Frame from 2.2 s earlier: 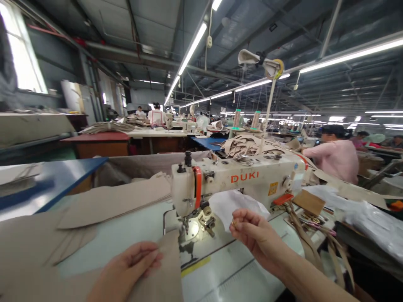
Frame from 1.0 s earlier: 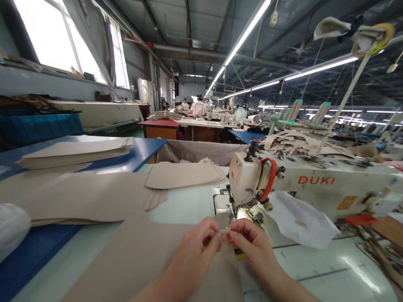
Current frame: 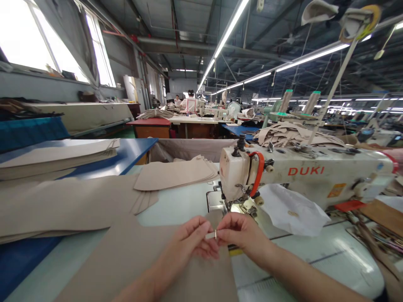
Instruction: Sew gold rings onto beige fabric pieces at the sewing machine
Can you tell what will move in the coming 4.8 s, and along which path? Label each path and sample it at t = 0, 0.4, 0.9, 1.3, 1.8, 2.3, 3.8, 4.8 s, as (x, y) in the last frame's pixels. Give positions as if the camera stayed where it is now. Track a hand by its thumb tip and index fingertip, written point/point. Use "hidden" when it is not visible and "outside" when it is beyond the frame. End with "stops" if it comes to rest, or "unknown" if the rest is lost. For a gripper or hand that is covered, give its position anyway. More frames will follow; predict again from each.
beige fabric panel: (145, 264) (145, 264) (145, 264) (145, 264) (145, 264) (145, 264) (153, 282) (152, 281)
gold ring: (216, 235) (215, 233) (213, 239) (216, 231) (215, 233) (217, 236) (229, 230) hidden
small beige fabric tab: (210, 236) (210, 236) (211, 242) (214, 234) (212, 236) (214, 240) (226, 230) hidden
left hand: (214, 224)/(211, 233) (219, 234)/(213, 234) (209, 245)/(209, 246) (217, 236)/(210, 238) (211, 238)/(210, 239) (211, 240)/(213, 235) (222, 236)/(227, 242) (224, 235)/(227, 243)
right hand: (216, 235)/(221, 233) (216, 232)/(218, 232) (217, 243)/(219, 247) (220, 234)/(221, 239) (218, 239)/(218, 235) (225, 239)/(224, 244) (235, 235)/(229, 239) (247, 278)/(246, 278)

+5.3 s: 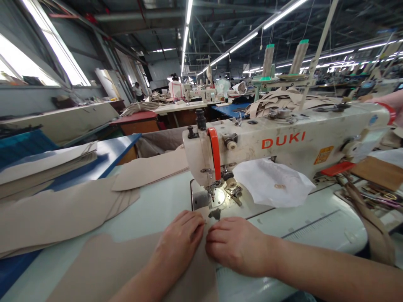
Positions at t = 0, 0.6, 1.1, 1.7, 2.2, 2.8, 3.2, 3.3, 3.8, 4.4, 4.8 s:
beige fabric panel: (135, 270) (139, 265) (142, 263) (134, 273) (139, 265) (161, 229) (163, 227) (162, 228) (157, 242) (159, 234) (159, 236)
left hand: (203, 223)/(205, 229) (207, 222)/(208, 227) (207, 222)/(209, 226) (204, 224)/(210, 226) (206, 220)/(213, 218) (211, 201)/(215, 199) (210, 200)/(215, 199) (210, 199)/(215, 199) (208, 207)/(214, 200) stops
right hand: (209, 257)/(214, 256) (209, 257)/(214, 256) (209, 259)/(214, 256) (210, 240)/(210, 239) (214, 234)/(214, 230) (217, 212)/(217, 211) (216, 212)/(217, 211) (216, 212)/(217, 211) (218, 221)/(218, 219) (218, 218)/(218, 217) (218, 217)/(217, 216)

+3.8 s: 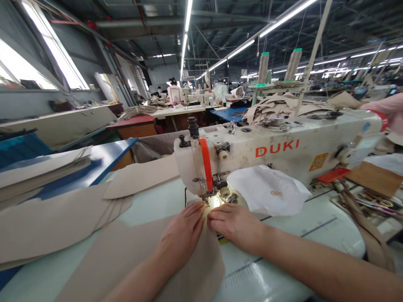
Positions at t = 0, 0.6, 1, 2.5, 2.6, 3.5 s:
beige fabric panel: (145, 258) (148, 249) (147, 251) hidden hidden outside
beige fabric panel: (47, 220) (47, 220) (47, 220) (47, 220) (47, 220) outside
right hand: (213, 232)/(212, 229) (212, 229)/(212, 228) (212, 227)/(211, 226) (202, 259)/(191, 262) (203, 256)/(191, 261) (208, 252)/(192, 260)

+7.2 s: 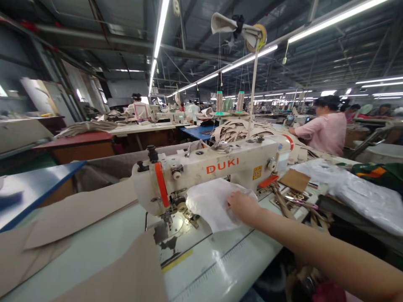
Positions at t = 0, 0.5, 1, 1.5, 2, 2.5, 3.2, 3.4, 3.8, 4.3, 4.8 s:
gold ring: hidden (226, 202) (179, 248) (142, 257) (146, 257) (149, 257) (141, 270) (142, 266) (141, 270) (139, 279) (142, 270)
small beige fabric tab: hidden hidden hidden (140, 263) (143, 263) (146, 263) (141, 272) (135, 270) (138, 277) (136, 283) (143, 274)
right hand: (231, 205)/(230, 206) (230, 203)/(228, 208) (179, 252)/(175, 255) (142, 263)/(138, 267) (146, 262)/(144, 271) (151, 261)/(149, 269) (133, 277)/(145, 271) (137, 267)/(150, 263) (135, 273)/(149, 268) (142, 286)/(145, 284) (154, 267)/(155, 273)

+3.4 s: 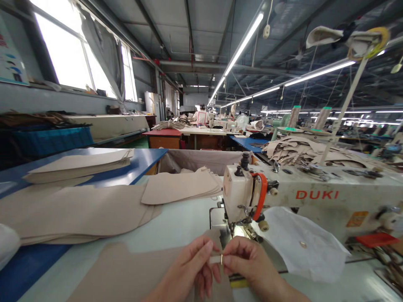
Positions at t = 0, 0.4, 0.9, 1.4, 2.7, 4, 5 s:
beige fabric panel: (145, 275) (145, 275) (145, 275) (145, 275) (145, 275) (158, 300) (156, 301)
gold ring: (222, 260) (219, 263) (214, 270) (215, 263) (220, 256) hidden hidden
small beige fabric tab: (215, 260) (215, 268) (212, 272) (216, 267) (217, 260) hidden hidden
left hand: (214, 243)/(217, 254) (223, 267)/(215, 264) (206, 277)/(210, 274) (214, 271)/(209, 262) (220, 258)/(221, 268) (224, 260)/(225, 268) (222, 257)/(226, 265)
right hand: (222, 260)/(225, 261) (219, 264)/(223, 264) (218, 280)/(220, 280) (224, 266)/(225, 273) (223, 260)/(218, 265) (226, 259)/(229, 262) (231, 289)/(234, 284)

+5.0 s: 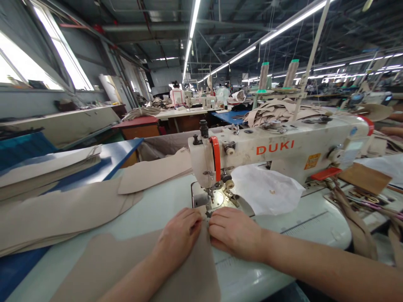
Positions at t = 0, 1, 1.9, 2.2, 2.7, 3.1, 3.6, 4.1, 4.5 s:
beige fabric panel: (139, 268) (143, 259) (143, 256) (144, 259) (137, 265) (160, 239) (165, 228) (163, 233) (158, 241)
left hand: (199, 220)/(204, 225) (203, 218)/(206, 223) (204, 217)/(206, 223) (203, 218)/(206, 222) (201, 220)/(206, 222) (210, 204)/(214, 208) (210, 199)/(214, 201) (209, 198)/(214, 202) (209, 203)/(214, 201)
right hand: (208, 241)/(211, 237) (207, 243)/(207, 243) (207, 244)/(206, 242) (205, 236)/(205, 235) (207, 237)/(208, 235) (216, 220)/(218, 219) (215, 214)/(217, 212) stops

